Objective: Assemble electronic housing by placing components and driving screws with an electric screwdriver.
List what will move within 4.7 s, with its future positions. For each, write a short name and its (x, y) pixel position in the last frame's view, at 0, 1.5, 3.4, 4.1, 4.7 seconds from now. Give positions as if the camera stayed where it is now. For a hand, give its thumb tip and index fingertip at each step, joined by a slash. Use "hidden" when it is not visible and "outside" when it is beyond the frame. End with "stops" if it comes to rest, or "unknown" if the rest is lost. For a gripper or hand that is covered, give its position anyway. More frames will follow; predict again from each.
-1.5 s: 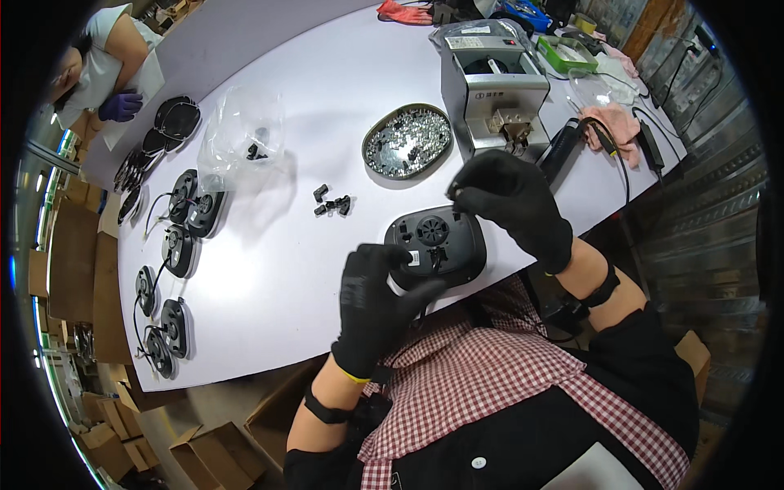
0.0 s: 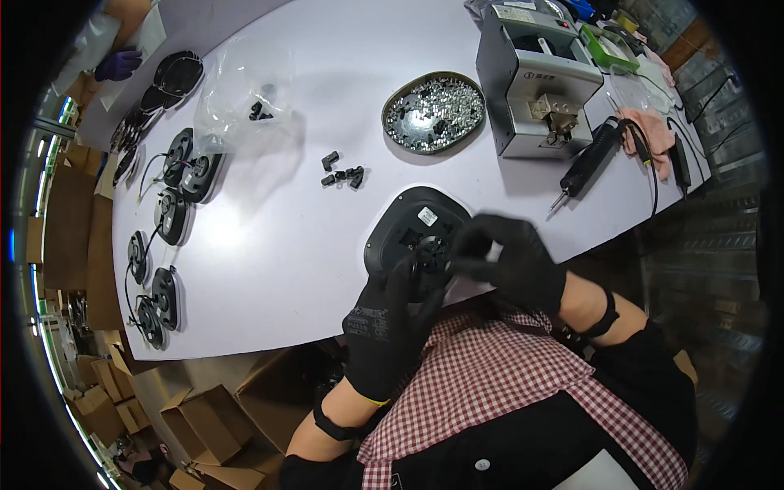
black oval housing with cable: (419, 239) (403, 245) (411, 232) (427, 229) (421, 229)
black electric screwdriver: (588, 162) (588, 162) (633, 147) (651, 112) (578, 79)
left hand: (428, 295)/(418, 261) (401, 278)/(400, 264) (396, 252)/(380, 253) (418, 243)/(398, 231) (425, 257)/(403, 243)
right hand: (454, 270)/(457, 253) (421, 258)/(426, 235) (680, 131)/(667, 113) (715, 116)/(682, 57) (675, 64)/outside

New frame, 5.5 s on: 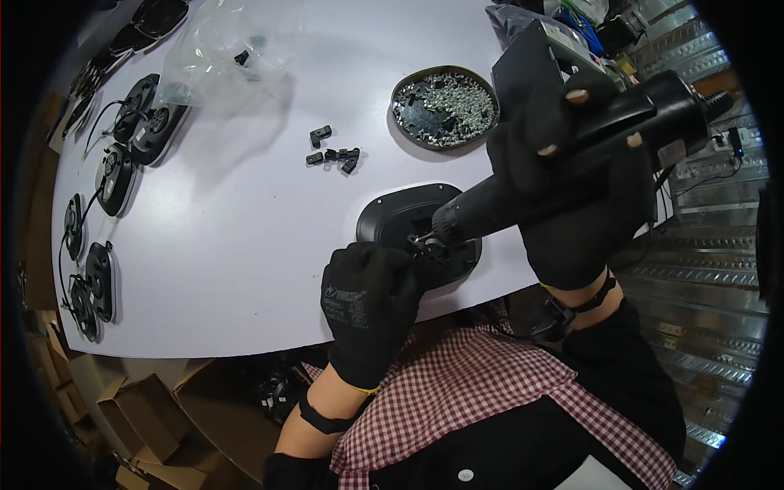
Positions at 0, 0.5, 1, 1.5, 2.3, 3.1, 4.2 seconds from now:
black electric screwdriver: (576, 159) (549, 149) (512, 129) (554, 191) (543, 191) (534, 243) (505, 104)
left hand: (406, 268)/(400, 261) (412, 265)/(398, 261) (419, 262)/(405, 262) (419, 260)/(403, 261) (425, 263)/(410, 267) (431, 271)/(410, 267) (419, 281)/(411, 255)
right hand: (644, 144)/(564, 89) (592, 115)/(510, 81) (417, 175)/(403, 120) (441, 256)/(414, 181) (601, 162)/(575, 124) (511, 297)/(522, 217) (470, 165)/(424, 108)

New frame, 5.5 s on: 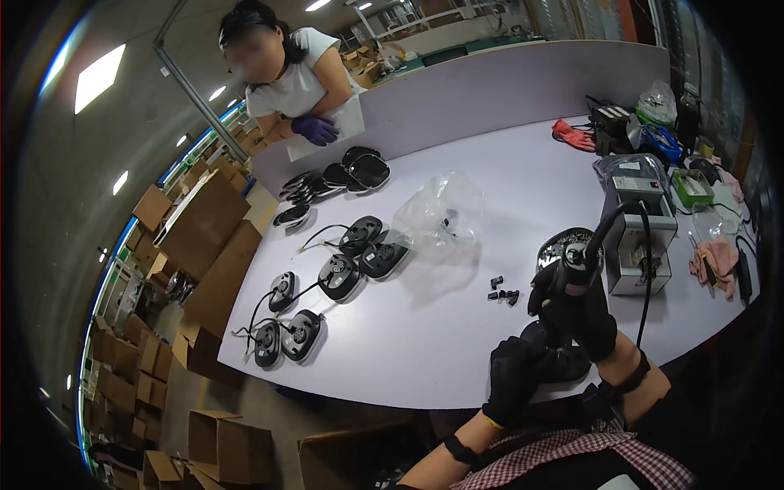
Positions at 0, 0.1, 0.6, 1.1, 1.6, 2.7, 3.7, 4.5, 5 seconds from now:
black electric screwdriver: (568, 284) (569, 280) (581, 283) (579, 280) (603, 281) (557, 293) (610, 309) (574, 287) (567, 289)
left hand: (548, 356)/(539, 350) (547, 353)/(539, 349) (549, 354)/(540, 352) (547, 356)/(542, 349) (544, 360)/(541, 358) (549, 368)/(536, 368) (542, 376)/(548, 363) (544, 374)/(546, 363) (544, 365)/(533, 362)
right hand: (551, 284)/(538, 283) (549, 281)/(538, 281) (549, 298)/(549, 278) (547, 302)/(546, 278) (568, 283)/(566, 270) (547, 305)/(553, 286) (645, 283)/(626, 263) (577, 283)/(573, 268) (533, 321)/(536, 296)

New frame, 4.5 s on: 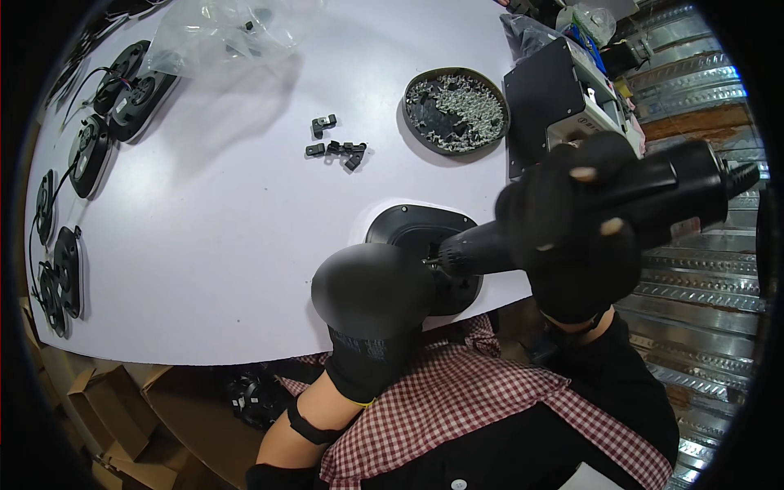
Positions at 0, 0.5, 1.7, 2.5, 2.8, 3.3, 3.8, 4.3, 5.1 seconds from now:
black oval housing with cable: (142, 104) (142, 104) (142, 104) (160, 97) (152, 111) (370, 266) (432, 259) (417, 264) (417, 264)
black electric screwdriver: (588, 214) (621, 256) (629, 247) (579, 224) (579, 215) (648, 228) (689, 228) (647, 229) (581, 218)
left hand: (415, 292)/(422, 281) (420, 283)/(402, 282) (204, 402)/(193, 396) (168, 121)/(145, 74) (164, 141)/(142, 103) (376, 330)/(346, 218) (419, 314)/(422, 212) (331, 299)/(295, 226) (367, 146)/(368, 141)
right hand: (620, 225)/(576, 161) (493, 292)/(488, 204) (649, 212)/(638, 185) (599, 202)/(591, 198) (598, 198)/(589, 192) (659, 214)/(653, 194) (700, 225)/(700, 198) (682, 225)/(675, 197) (594, 191)/(591, 186)

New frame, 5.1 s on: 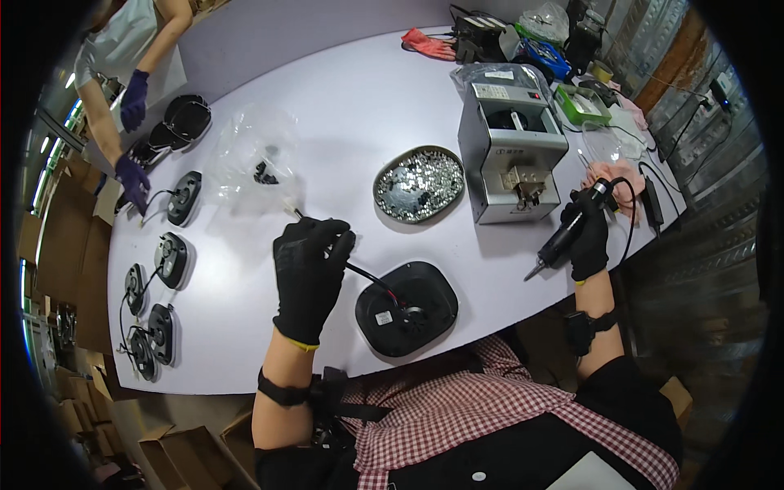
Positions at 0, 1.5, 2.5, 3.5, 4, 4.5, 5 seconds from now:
left hand: (343, 237)/(341, 234) (319, 243)/(335, 219) (357, 283)/(347, 254) (343, 351)/(340, 326) (312, 384)/(304, 370) (287, 386)/(260, 350) (378, 341)/(370, 318)
right hand: (582, 196)/(582, 192) (576, 219)/(584, 197) (385, 252)/(379, 229) (420, 294)/(414, 272) (357, 390)/(341, 384) (364, 370)/(347, 360) (414, 315)/(401, 300)

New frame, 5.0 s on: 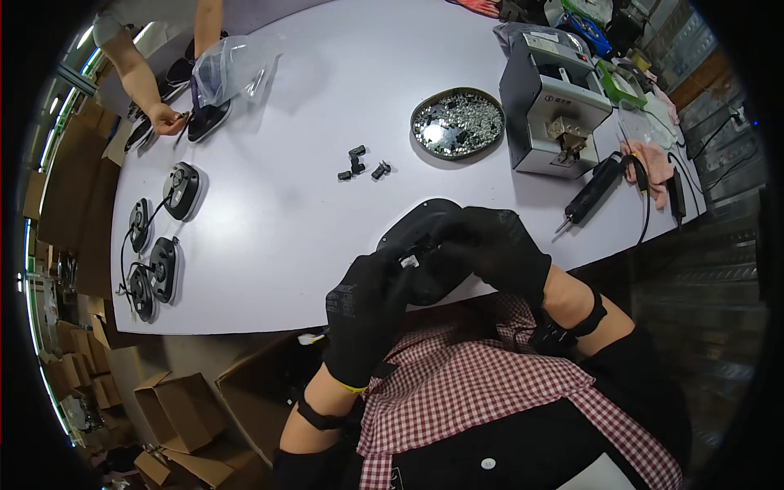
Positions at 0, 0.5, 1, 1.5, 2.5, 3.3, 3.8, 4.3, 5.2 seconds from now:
black oval housing with cable: (424, 249) (425, 251) (423, 248) (425, 250) (430, 246) (432, 241) (430, 242) (438, 242) (443, 246)
black electric screwdriver: (593, 190) (593, 190) (593, 190) (593, 190) (615, 190) (665, 122) (633, 112) (555, 143) (439, 160)
small black cable clip: hidden hidden (422, 261) (422, 259) (421, 255) (429, 246) (426, 250) (443, 246) (440, 246)
left hand: (404, 281)/(399, 253) (405, 275)/(403, 258) (413, 283)/(413, 268) (439, 295)/(426, 274) (435, 279)/(408, 230) (436, 278)/(429, 226) (433, 277)/(426, 232) (439, 279)/(435, 240) (432, 291)/(437, 248)
right hand: (447, 253)/(435, 236) (442, 260)/(437, 252) (434, 261)/(433, 252) (443, 273)/(431, 260) (623, 174)/(620, 155) (690, 115)/(651, 77) (608, 106)/(610, 85) (618, 121)/(571, 74) (453, 162)/(436, 108)

